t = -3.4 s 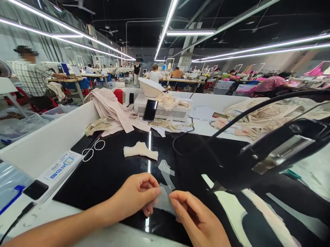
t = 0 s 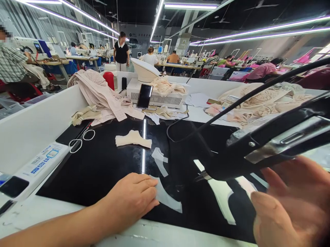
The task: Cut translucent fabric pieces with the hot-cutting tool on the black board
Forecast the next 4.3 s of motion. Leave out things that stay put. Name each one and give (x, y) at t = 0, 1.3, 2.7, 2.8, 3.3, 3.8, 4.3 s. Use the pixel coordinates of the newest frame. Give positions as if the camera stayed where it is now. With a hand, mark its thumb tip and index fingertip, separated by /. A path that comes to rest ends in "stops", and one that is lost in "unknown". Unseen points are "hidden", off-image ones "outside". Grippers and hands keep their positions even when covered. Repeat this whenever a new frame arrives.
black hot-cutting tool: (273, 143) (224, 140) (226, 140) (240, 144) (312, 176) (288, 172) (286, 174)
translucent curved fabric piece: (160, 191) (161, 188) (160, 188) (160, 188) (164, 192) (170, 195) (165, 190)
left hand: (160, 200)/(156, 196) (162, 201)/(157, 196) (162, 205)/(159, 196) (162, 206)/(160, 196) (160, 205)/(161, 193) (173, 216)/(172, 199) (175, 217)/(175, 203)
right hand: (252, 178)/(326, 144) (187, 145)/(200, 136) (189, 143)/(201, 134) (201, 151)/(211, 139) (254, 180)/(259, 158) (235, 176)/(243, 162) (235, 178)/(241, 169)

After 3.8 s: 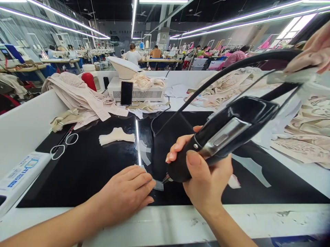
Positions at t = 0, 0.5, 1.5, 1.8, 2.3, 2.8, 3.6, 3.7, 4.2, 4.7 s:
black hot-cutting tool: (223, 137) (222, 140) (227, 141) (226, 142) (235, 143) (228, 143) (157, 125) (155, 125) (160, 129) (159, 123)
translucent curved fabric piece: (144, 177) (142, 175) (141, 177) (141, 177) (142, 174) (145, 175) (125, 179) (125, 179) (125, 179) (130, 181)
left hand: (155, 197)/(155, 183) (158, 197)/(159, 186) (157, 188)/(157, 187) (158, 188)/(158, 186) (155, 190)/(159, 186) (141, 186)/(147, 178) (116, 173)/(123, 170) (114, 170)/(122, 168) (119, 172)/(126, 171) (116, 181)/(127, 186)
right hand: (185, 148)/(195, 136) (186, 150)/(195, 143) (186, 153)/(195, 145) (186, 154)/(195, 144) (188, 155)/(198, 140) (187, 155)/(197, 139) (126, 139)/(141, 125) (123, 139)/(139, 125) (126, 140)/(141, 126) (122, 144)/(139, 126)

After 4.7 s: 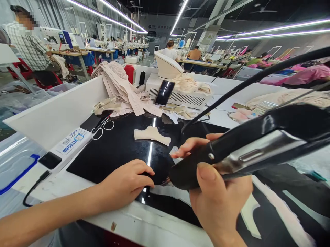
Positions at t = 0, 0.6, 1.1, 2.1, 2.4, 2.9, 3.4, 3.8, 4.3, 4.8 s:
black hot-cutting tool: (253, 148) (269, 163) (238, 162) (221, 175) (255, 171) (261, 164) (263, 162) (260, 163) (253, 179) (253, 198)
translucent curved fabric piece: (171, 191) (174, 194) (170, 192) (163, 190) (159, 185) stops
left hand: (143, 180)/(154, 189) (158, 205)/(174, 187) (158, 209)/(174, 185) (158, 209)/(173, 190) (150, 183)/(148, 187) (161, 192)/(166, 175) (156, 212)/(167, 181) stops
right hand: (197, 158)/(208, 139) (217, 157)/(231, 145) (205, 155)/(221, 144) (207, 170)/(218, 151) (238, 159)/(250, 146) (218, 157)/(234, 145) (217, 163)/(228, 149) (212, 161)/(226, 150) (215, 174)/(224, 156) (222, 196)/(229, 171)

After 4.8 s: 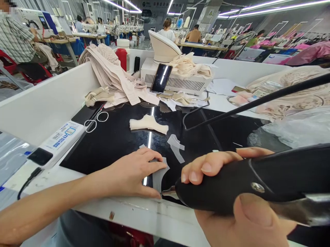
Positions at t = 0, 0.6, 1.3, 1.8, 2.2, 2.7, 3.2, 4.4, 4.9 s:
black hot-cutting tool: (278, 185) (312, 156) (314, 153) (308, 166) (281, 160) (291, 156) (253, 141) (228, 140) (294, 167)
translucent curved fabric piece: (159, 172) (164, 169) (167, 174) (165, 174) (166, 172) (166, 169) (160, 166) (154, 169) (162, 175)
left hand: (159, 199)/(169, 170) (160, 173)/(160, 178) (160, 174)/(165, 177) (156, 180)/(162, 178) (157, 181)/(165, 179) (155, 181)/(164, 178) (148, 171)/(156, 171) (146, 172)/(151, 173) (156, 179)/(165, 181)
right hand: (240, 186)/(242, 155) (257, 144)/(286, 135) (245, 146)/(269, 135) (251, 155)/(264, 138) (225, 155)/(240, 137) (234, 151)/(253, 134) (204, 142)/(219, 127) (182, 141)/(199, 127) (241, 155)/(259, 138)

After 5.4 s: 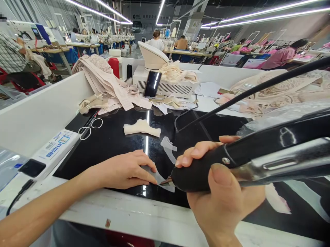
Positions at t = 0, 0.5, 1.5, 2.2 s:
black hot-cutting tool: (255, 158) (280, 169) (279, 116) (279, 116)
translucent curved fabric piece: (156, 176) (155, 176) (151, 169) (145, 126)
left hand: (150, 184)/(159, 186) (150, 183)/(157, 186) (148, 162)/(147, 164) (141, 121)/(142, 115)
right hand: (207, 157)/(222, 140) (229, 162)/(246, 146) (181, 169)/(176, 156) (151, 122)/(149, 125)

